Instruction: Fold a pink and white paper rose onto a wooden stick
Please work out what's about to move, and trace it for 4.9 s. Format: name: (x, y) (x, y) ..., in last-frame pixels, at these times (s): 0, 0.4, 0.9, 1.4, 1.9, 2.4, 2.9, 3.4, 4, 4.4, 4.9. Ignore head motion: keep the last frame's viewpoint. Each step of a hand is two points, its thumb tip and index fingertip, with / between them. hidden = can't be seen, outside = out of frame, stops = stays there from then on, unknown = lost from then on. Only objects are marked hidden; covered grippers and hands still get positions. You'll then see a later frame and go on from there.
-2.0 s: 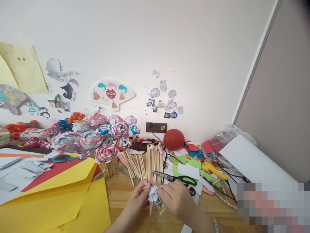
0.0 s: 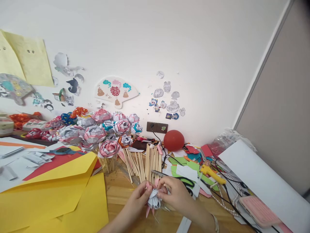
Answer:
pink and white paper rose: (154, 199) (154, 200) (152, 188) (153, 186) (153, 186) (153, 185) (153, 185) (154, 184) (154, 182) (153, 185) (150, 189)
wooden stick: (167, 190) (167, 190) (165, 195) (164, 199) (163, 203) (163, 205) (164, 203) (165, 198) (166, 200) (163, 205) (160, 211)
left hand: (155, 185)/(154, 194) (155, 185)/(155, 194) (148, 180)/(150, 184) (149, 181)/(149, 183) (149, 180)/(149, 181) (148, 181)/(148, 182) (150, 182)/(149, 182) (149, 182)/(149, 182) (149, 182)/(149, 182) (152, 183)/(147, 178) (154, 189)/(148, 183)
right hand: (160, 195)/(159, 192) (158, 194)/(158, 191) (158, 190)/(158, 191) (161, 187)/(159, 192) (162, 187)/(161, 191) (161, 188)/(159, 188) (163, 185)/(160, 184) (162, 184)/(161, 184) (163, 185)/(162, 184) (160, 188)/(159, 186) (157, 192)/(157, 193)

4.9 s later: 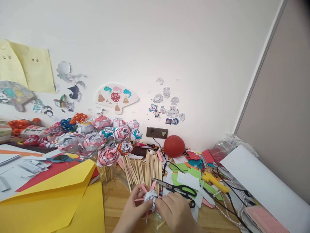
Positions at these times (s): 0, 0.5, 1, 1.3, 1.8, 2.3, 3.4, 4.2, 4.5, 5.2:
wooden stick: (161, 224) (163, 220) (170, 201) (167, 205) (164, 218) (166, 208) (163, 220) (160, 220) (162, 218) (162, 219)
right hand: (158, 202)/(157, 203) (159, 201)/(160, 206) (158, 202)/(158, 203) (159, 197)/(161, 201) (160, 201)/(159, 203) (160, 199)/(162, 204) (161, 201)/(160, 201) (161, 199)/(159, 197) stops

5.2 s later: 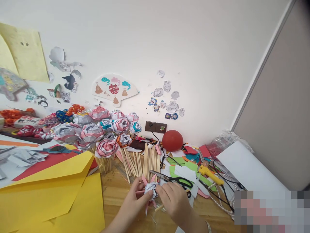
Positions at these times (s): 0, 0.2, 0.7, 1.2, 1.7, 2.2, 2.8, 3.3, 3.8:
pink and white paper rose: (151, 190) (150, 186) (152, 185) stops
wooden stick: (160, 208) (165, 181) (166, 194) (175, 182) (164, 204) (172, 187) (175, 184) stops
left hand: (156, 189)/(149, 186) (151, 185)/(147, 182) (151, 193)/(146, 181) (151, 194)/(145, 182) (153, 193)/(145, 182) (153, 194)/(146, 182) (153, 195)/(147, 182) (152, 194)/(150, 173) (151, 193)/(150, 176)
right hand: (161, 190)/(157, 187) (167, 178)/(163, 177) (161, 184)/(159, 187) (158, 181)/(160, 184) (163, 184)/(161, 183) (162, 182)/(162, 184) (159, 183)/(161, 182) (158, 184)/(161, 187) (159, 185)/(160, 187)

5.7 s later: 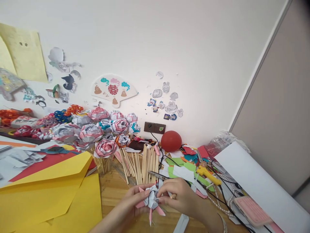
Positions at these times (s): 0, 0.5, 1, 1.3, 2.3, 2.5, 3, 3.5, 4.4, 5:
pink and white paper rose: (152, 197) (151, 195) (150, 193) (150, 190) (152, 193) (151, 193) (153, 195) (154, 198) (151, 187) (152, 189)
wooden stick: (171, 195) (163, 210) (167, 211) (173, 203) (168, 193) (168, 193) (169, 194) (170, 197) (164, 198) (165, 188)
left hand: (151, 190)/(157, 185) (151, 187)/(154, 183) (150, 186)/(152, 180) (148, 183)/(150, 176) (152, 190)/(150, 180) (152, 191)/(150, 181) (154, 193)/(151, 183) (155, 196)/(152, 185) (155, 191)/(144, 186) (156, 194)/(144, 186)
right hand: (158, 199)/(158, 200) (157, 196)/(160, 201) (158, 198)/(158, 200) (159, 196)/(156, 194) (157, 194)/(158, 198) (158, 197)/(157, 198) (161, 201)/(159, 201) (162, 203)/(160, 202) (161, 187)/(159, 194) (159, 192)/(158, 193)

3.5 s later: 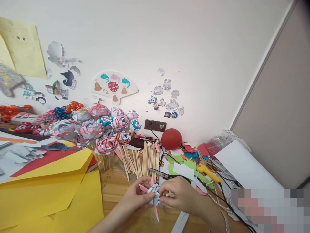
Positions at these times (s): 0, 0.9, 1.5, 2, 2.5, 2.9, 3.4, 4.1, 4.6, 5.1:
pink and white paper rose: (154, 194) (152, 183) (152, 185) (153, 186) (152, 184) (152, 186) (153, 187) (155, 190) (156, 193) (155, 194)
wooden stick: (170, 194) (165, 195) (165, 185) (167, 186) (161, 197) (157, 201) (166, 188) (173, 194) (170, 199) (168, 204)
left hand: (156, 193)/(152, 182) (155, 188)/(144, 183) (157, 191)/(145, 183) (157, 192)/(145, 183) (156, 188)/(144, 182) (156, 191)/(145, 184) (158, 193)/(145, 185) (154, 190)/(153, 178) (154, 190)/(158, 180) (154, 188)/(157, 181)
right hand: (162, 199)/(161, 199) (161, 184)/(159, 190) (160, 189)/(158, 190) (159, 189)/(159, 198) (161, 186)/(159, 191) (161, 186)/(161, 195) (160, 193)/(159, 194) (164, 188)/(160, 190) (162, 193)/(163, 194) (164, 193)/(163, 196)

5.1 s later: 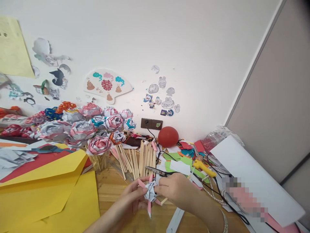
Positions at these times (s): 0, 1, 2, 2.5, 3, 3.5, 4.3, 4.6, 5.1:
pink and white paper rose: (151, 192) (151, 193) (152, 198) (153, 199) (152, 194) (152, 188) (154, 202) (156, 196) (154, 193)
wooden stick: (164, 201) (166, 203) (168, 198) (165, 200) (173, 191) (173, 176) (165, 180) (168, 174) (165, 175)
left hand: (150, 187)/(153, 179) (149, 186)/(155, 180) (151, 192)/(156, 187) (152, 195)/(157, 188) (149, 191)/(155, 181) (146, 189)/(150, 171) (152, 192)/(151, 191) (154, 212)/(156, 184) (153, 204)/(156, 188)
right hand: (160, 191)/(159, 193) (158, 192)/(158, 194) (168, 196)/(163, 208) (164, 201)/(161, 207) (160, 197)/(158, 197) (164, 175)/(161, 179) (156, 183)/(155, 185) (155, 179)/(157, 182) (154, 179)/(158, 182)

